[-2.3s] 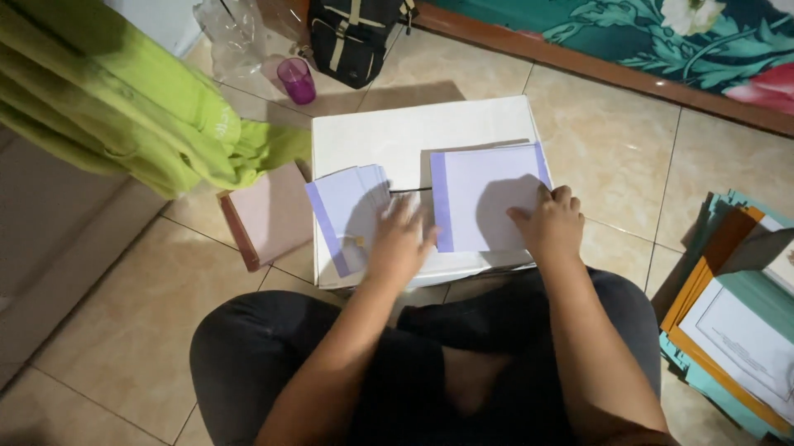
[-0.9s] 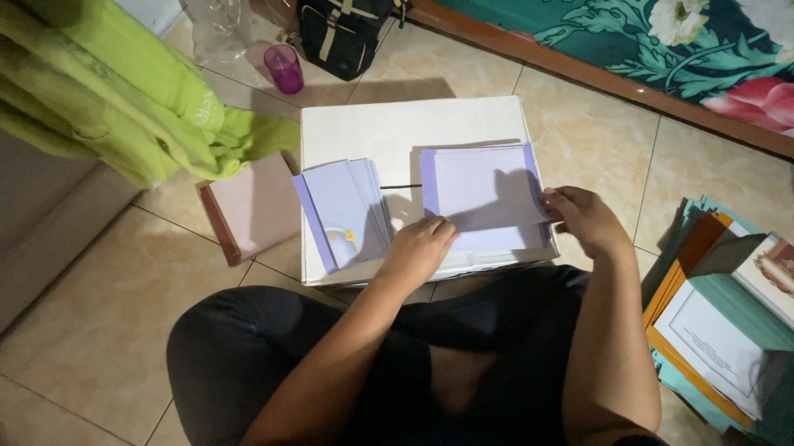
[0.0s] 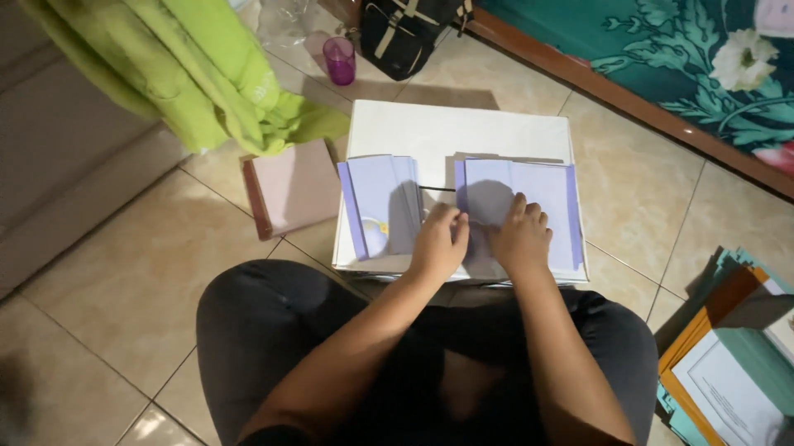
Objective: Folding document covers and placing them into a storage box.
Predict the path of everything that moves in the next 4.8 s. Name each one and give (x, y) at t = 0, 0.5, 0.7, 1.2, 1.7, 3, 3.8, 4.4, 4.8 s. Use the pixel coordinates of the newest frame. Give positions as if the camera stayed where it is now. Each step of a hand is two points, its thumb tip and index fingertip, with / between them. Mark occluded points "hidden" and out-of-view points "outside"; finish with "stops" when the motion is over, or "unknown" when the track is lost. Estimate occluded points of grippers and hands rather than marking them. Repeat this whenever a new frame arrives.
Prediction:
lavender document cover: (484, 208) (467, 197) (394, 197) (393, 203) (386, 200) stops
lavender document cover: (543, 213) (543, 213) (543, 213) (543, 213) (543, 213) (530, 211) (494, 212) (495, 205) (488, 206)
left hand: (465, 217)/(460, 217) (456, 220)/(441, 179) (385, 206)/(366, 160) (409, 215)/(405, 195) (424, 213)/(422, 186) (495, 252)/(509, 235) (493, 251)/(502, 224) (497, 242)/(487, 202) (475, 226)/(461, 188)
right hand: (490, 230)/(521, 199) (472, 230)/(476, 213) (486, 220)/(492, 200) (531, 238)/(580, 215) (541, 249)/(576, 222) (628, 190)/(595, 196) (516, 244)/(509, 223) (527, 243)/(531, 233) (499, 241)/(507, 226)

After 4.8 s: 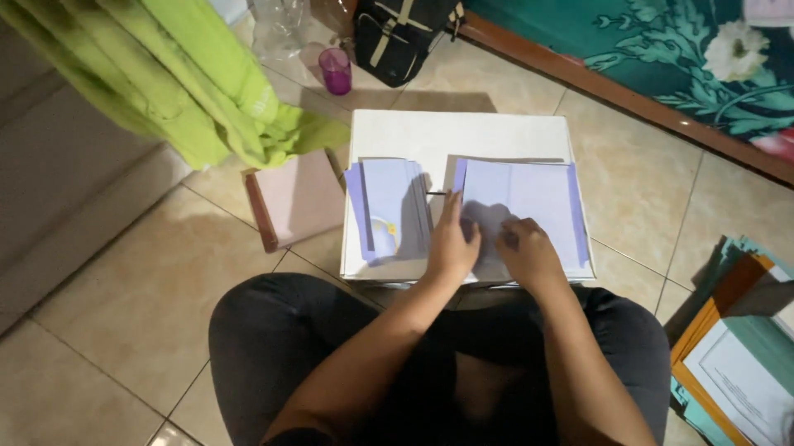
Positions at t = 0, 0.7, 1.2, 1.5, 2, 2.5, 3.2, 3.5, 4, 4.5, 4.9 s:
lavender document cover: (484, 208) (430, 186) (372, 204) (387, 207) (392, 209) (392, 209) (392, 209) (392, 209) (392, 209) hidden hidden
lavender document cover: (546, 211) (546, 211) (546, 211) (546, 211) (546, 211) (546, 202) (501, 209) (496, 213) (493, 209) (381, 209) (378, 202)
left hand: (473, 228)/(457, 192) (422, 210)/(421, 189) (363, 208)/(333, 199) (389, 221)/(356, 212) (499, 246)/(500, 211) (511, 249)/(510, 237) (503, 250)/(515, 212) (513, 271)/(506, 232) (496, 250)/(510, 231) (409, 256)/(402, 232) (529, 266)/(530, 236)
right hand: (497, 242)/(503, 227) (491, 237)/(494, 220) (401, 220)/(423, 200) (391, 232)/(411, 204) (592, 227)/(594, 220) (591, 209)/(592, 216) (508, 256)/(506, 245) (507, 206)/(506, 183) (557, 245)/(542, 248) (544, 227)/(545, 205) (597, 221)/(594, 218)

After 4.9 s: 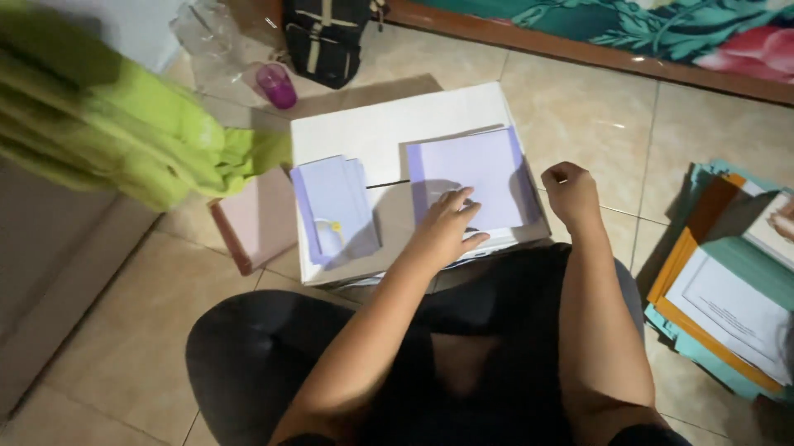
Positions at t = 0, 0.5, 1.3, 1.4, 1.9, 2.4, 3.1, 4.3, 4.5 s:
lavender document cover: (469, 183) (469, 183) (471, 175) (464, 172) (455, 175) (445, 177) (434, 184) (335, 205) (339, 206)
left hand: (483, 237)/(479, 207) (480, 239)/(475, 207) (477, 227)/(470, 205) (476, 228)/(468, 204) (474, 218)/(465, 206) (466, 205)/(465, 201) (423, 212)/(405, 166) (355, 245)/(373, 214) (386, 241)/(372, 229)
right hand: (549, 179)/(546, 175) (546, 173)/(543, 173) (520, 177)/(513, 176) (506, 178)/(502, 177) (502, 170)/(497, 178) (465, 193)/(466, 180) (456, 217)/(458, 196) (525, 170)/(521, 161) (526, 177)/(527, 174)

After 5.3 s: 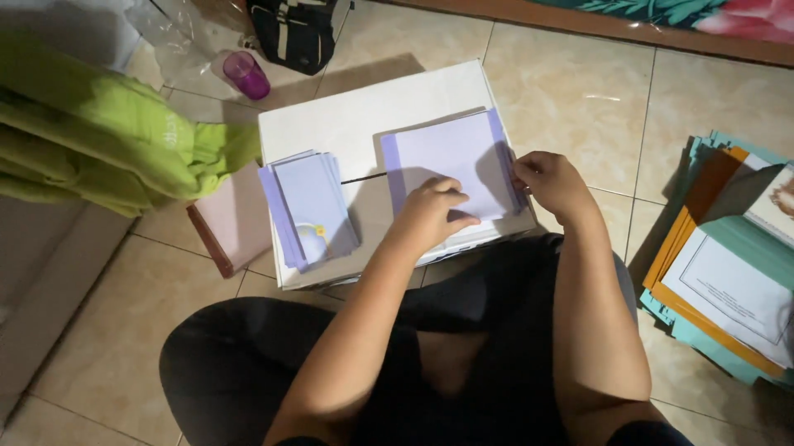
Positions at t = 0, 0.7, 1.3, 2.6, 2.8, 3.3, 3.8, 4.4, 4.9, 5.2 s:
lavender document cover: (452, 171) (379, 184) (386, 185) (299, 215) (302, 217) (268, 221) hidden hidden hidden hidden
stack of folded lavender covers: (308, 211) (308, 211) (308, 211) (308, 211) (308, 211) (308, 211) (306, 219) (312, 204) (328, 207) (329, 195)
left hand: (473, 225)/(467, 201) (473, 210)/(453, 185) (451, 212)/(441, 158) (412, 196)/(383, 175) (406, 202)/(377, 178) (317, 216)/(314, 205) (310, 213)/(277, 208) (304, 205)/(259, 176) (322, 212)/(309, 195) (323, 208)/(298, 192)
right hand: (518, 168)/(515, 170) (474, 171)/(472, 173) (492, 183)/(516, 134) (457, 203)/(470, 197) (437, 211)/(448, 199) (397, 232)/(397, 209) (323, 212)/(335, 193) (348, 217)/(353, 172) (352, 209)/(344, 184) (354, 212)/(352, 183)

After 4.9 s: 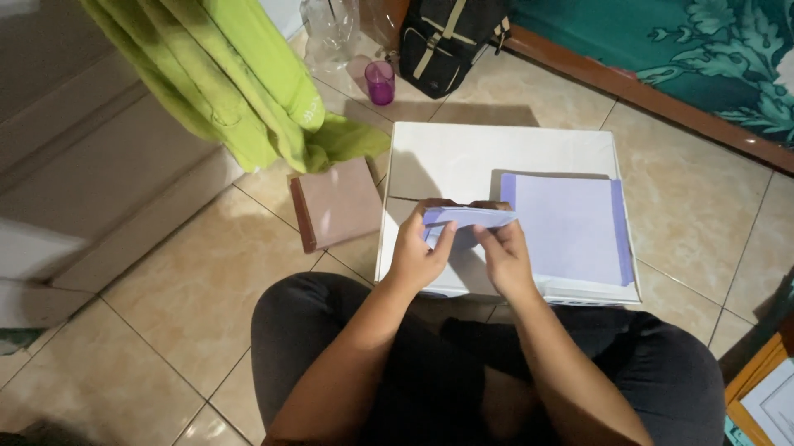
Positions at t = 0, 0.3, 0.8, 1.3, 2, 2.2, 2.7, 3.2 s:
stack of folded lavender covers: (469, 223) (463, 212) (440, 215) stops
stack of flat lavender covers: (566, 229) (566, 229) (566, 229) (566, 229) (566, 229) (571, 226) (570, 228) (584, 223)
left hand: (457, 226)/(449, 207) (453, 221)/(431, 200) (438, 212)/(411, 184) (542, 260)/(547, 246) (558, 261)/(552, 246) (526, 238)/(497, 213) (533, 249)/(508, 219) (535, 238)/(522, 225)
right hand: (474, 231)/(477, 206) (466, 233)/(473, 206) (467, 248)/(467, 234) (641, 255)/(643, 253) (650, 240)/(638, 249) (622, 252)/(635, 247) (612, 258)/(631, 248) (634, 244)/(640, 230)

